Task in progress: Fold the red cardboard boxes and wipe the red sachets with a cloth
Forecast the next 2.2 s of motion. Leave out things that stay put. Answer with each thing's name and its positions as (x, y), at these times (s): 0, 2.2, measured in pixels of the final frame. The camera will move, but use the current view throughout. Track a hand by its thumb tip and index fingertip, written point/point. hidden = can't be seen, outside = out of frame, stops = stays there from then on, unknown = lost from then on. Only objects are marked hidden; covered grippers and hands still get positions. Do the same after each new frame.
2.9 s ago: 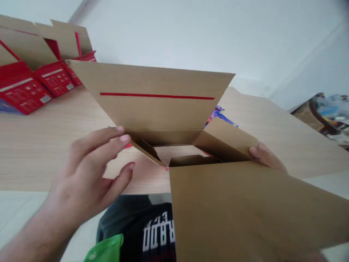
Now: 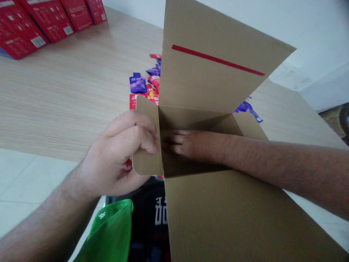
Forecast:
left hand: (159, 157)/(155, 155) (159, 145)/(151, 139)
right hand: (180, 152)/(166, 152) (179, 144)/(169, 145)

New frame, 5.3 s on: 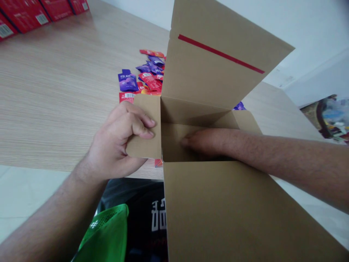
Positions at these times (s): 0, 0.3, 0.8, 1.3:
red cardboard box with brown interior: (204, 138) (204, 139) (202, 139) (195, 138)
left hand: (158, 146)/(150, 140) (157, 147)/(149, 140) (154, 144)/(149, 138) (148, 162)/(163, 142)

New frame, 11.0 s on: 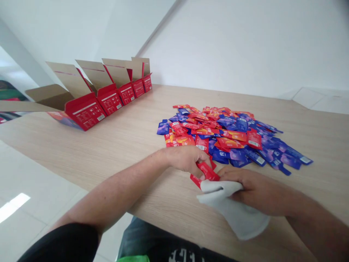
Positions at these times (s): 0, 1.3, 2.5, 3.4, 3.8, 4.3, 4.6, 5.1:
red sachet: (206, 172) (194, 168) (198, 178) (204, 169) (208, 174) (207, 177) (199, 172) (205, 177)
white cloth: hidden (221, 174) (209, 166) (217, 165) (222, 165) (225, 168) (222, 167) (211, 164)
left hand: (203, 183)/(209, 174) (194, 152)/(188, 157) (205, 159)/(198, 162) (204, 157)/(196, 161) (207, 163)/(200, 167) (209, 165)/(200, 169) (200, 157)/(196, 161) (207, 162)/(199, 165)

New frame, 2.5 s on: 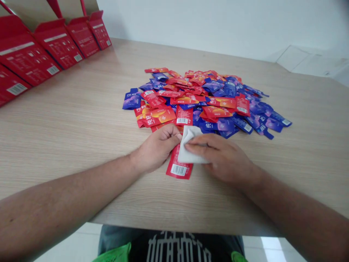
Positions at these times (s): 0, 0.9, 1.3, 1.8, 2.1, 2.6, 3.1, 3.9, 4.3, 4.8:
red sachet: (179, 162) (186, 150) (191, 157) (190, 161) (180, 153) (188, 159) (189, 151) (195, 155) (192, 158) (195, 161)
white cloth: (192, 145) (203, 143) (209, 142) (213, 146) (209, 144) (195, 142) (180, 174) (206, 132) (196, 148) (208, 133)
left hand: (187, 137)/(178, 141) (185, 135)/(176, 141) (190, 143)/(181, 148) (192, 146)/(181, 151) (182, 134)/(176, 140) (190, 140)/(181, 145) (191, 142)/(180, 145) (198, 141)/(185, 141) (195, 141)/(184, 142) (197, 146)/(186, 148)

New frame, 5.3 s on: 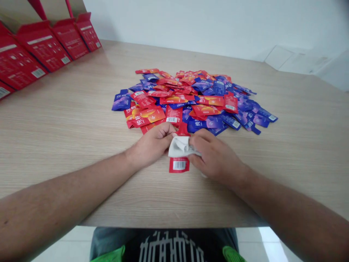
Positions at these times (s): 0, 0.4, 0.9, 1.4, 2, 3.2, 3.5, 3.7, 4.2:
red sachet: (179, 159) (179, 141) (178, 141) (178, 143) (180, 140) (176, 142) (179, 149) (180, 140) (181, 142)
white cloth: (182, 148) (172, 165) (180, 156) (187, 142) (185, 148) (178, 170) (188, 140) (175, 166) (183, 148)
left hand: (182, 136)/(174, 140) (178, 132)/(172, 137) (178, 130)/(170, 134) (177, 130)/(170, 133) (178, 129)/(170, 133) (172, 126)/(167, 129) (177, 129)/(170, 133) stops
right hand: (196, 147)/(193, 146) (188, 160)/(183, 159) (192, 156)/(188, 155) (192, 153)/(188, 149) (192, 153)/(189, 151) (192, 163)/(188, 163) (195, 148)/(191, 143) (190, 158)/(186, 157) (188, 157)/(183, 153)

